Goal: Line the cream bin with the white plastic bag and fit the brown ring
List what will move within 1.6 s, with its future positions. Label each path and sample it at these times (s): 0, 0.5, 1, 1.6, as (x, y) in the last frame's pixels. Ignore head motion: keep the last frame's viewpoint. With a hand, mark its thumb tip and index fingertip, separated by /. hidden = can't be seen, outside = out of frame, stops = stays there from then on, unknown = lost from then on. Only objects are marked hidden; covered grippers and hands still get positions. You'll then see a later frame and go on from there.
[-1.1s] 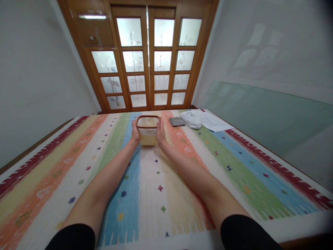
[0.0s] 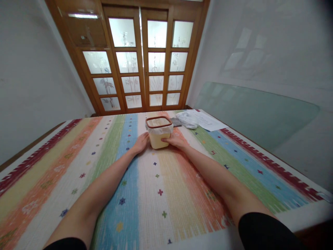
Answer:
cream bin with bag liner and brown ring: (159, 133) (183, 123) (181, 122) (179, 120)
left hand: (149, 136)/(151, 133) (154, 144)/(155, 141) (153, 145)/(154, 142) (149, 144)/(150, 139)
right hand: (162, 140)/(160, 132) (182, 131)/(184, 124) unknown

